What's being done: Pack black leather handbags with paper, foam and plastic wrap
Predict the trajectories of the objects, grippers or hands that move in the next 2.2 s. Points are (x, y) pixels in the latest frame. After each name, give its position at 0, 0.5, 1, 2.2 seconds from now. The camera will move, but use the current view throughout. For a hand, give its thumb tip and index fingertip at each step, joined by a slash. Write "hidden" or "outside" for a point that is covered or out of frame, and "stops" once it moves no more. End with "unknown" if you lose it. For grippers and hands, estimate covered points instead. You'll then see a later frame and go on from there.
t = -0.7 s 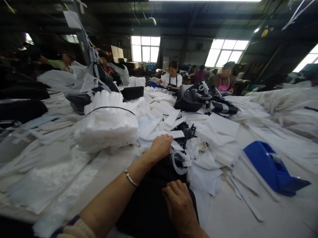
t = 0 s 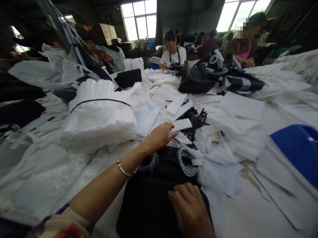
black leather handbag with wrapped handles: (161, 195) (166, 204) (166, 201) (166, 193)
left hand: (179, 133)/(177, 132) (170, 222)/(173, 197) (172, 212)/(173, 193) (185, 199)/(174, 187)
right hand: (175, 193)/(170, 198) (173, 195)/(172, 199) outside/(232, 230) (174, 126)/(172, 121)

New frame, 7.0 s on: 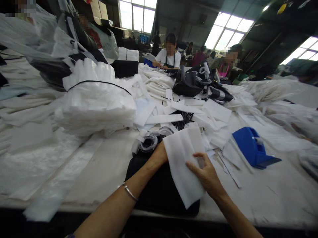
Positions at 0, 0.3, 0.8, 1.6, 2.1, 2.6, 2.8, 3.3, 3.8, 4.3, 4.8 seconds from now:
black leather handbag with wrapped handles: hidden (161, 178) (164, 177) (162, 170) (163, 174) (164, 174) (162, 176) (162, 179) (160, 176) (160, 183) (161, 178)
white foam sheet: (185, 165) (210, 154) (216, 172) (201, 157) (201, 160) (191, 154) (180, 150) (175, 145) (167, 143) (160, 142) (160, 141)
right hand: (188, 161)/(193, 154) (217, 154)/(234, 140) (212, 159)/(199, 150) (187, 149)/(184, 149) (186, 153)/(182, 154) (179, 146)/(176, 144) (189, 142)/(187, 135) (168, 158)/(170, 155) (166, 150)/(166, 154) (156, 150)/(157, 154) (151, 149)/(152, 154)

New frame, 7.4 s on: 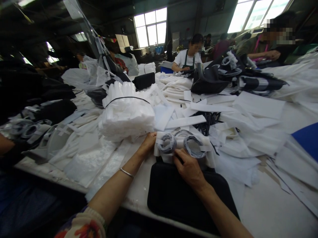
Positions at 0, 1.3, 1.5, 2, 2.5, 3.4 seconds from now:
black leather handbag with wrapped handles: (190, 185) (195, 194) (198, 195) stops
white foam sheet: (180, 144) (178, 165) (178, 166) (186, 164) (190, 166) (190, 168)
left hand: (164, 136)/(164, 137) (184, 198)/(171, 180) (184, 198)/(171, 181) (185, 193)/(173, 178) (185, 195)/(173, 180) (182, 189)/(174, 178)
right hand: (176, 156)/(172, 152) (185, 174)/(187, 177) (186, 174)/(186, 177) (176, 176)/(180, 182) (231, 170)/(230, 173) (236, 184)/(236, 201)

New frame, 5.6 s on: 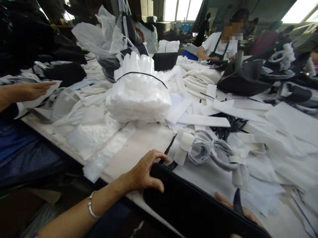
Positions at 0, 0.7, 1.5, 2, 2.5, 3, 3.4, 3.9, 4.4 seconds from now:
black leather handbag with wrapped handles: (199, 202) (196, 201) (194, 204) (192, 201) (191, 196) (190, 194) (192, 191) (193, 192) (196, 201)
white foam sheet: (204, 177) (199, 173) (198, 174) (205, 172) (206, 169) (203, 164) (213, 168) (213, 172) (220, 183)
left hand: (166, 195)/(168, 159) (168, 154)/(165, 151) (165, 153)/(163, 149) (198, 212)/(187, 178) (194, 176)/(189, 172) (189, 179)/(199, 174) (203, 167)/(210, 167) (204, 173)/(206, 173) (222, 169)/(231, 172)

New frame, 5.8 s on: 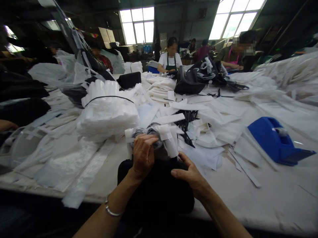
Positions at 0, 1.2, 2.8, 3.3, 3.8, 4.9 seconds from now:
black leather handbag with wrapped handles: (157, 182) (148, 186) hidden (136, 155) (137, 178) (144, 169)
white foam sheet: (160, 152) (150, 150) hidden hidden (145, 153) (157, 160)
narrow white foam strip: hidden hidden hidden (161, 77) (207, 134) hidden
left hand: (151, 144)/(158, 141) (137, 139)/(142, 138) unknown
right hand: (172, 172)/(170, 153) (170, 160)/(164, 164) (136, 94)/(128, 88) (164, 81)/(171, 80) (213, 139)/(217, 146) (170, 120)/(169, 116)

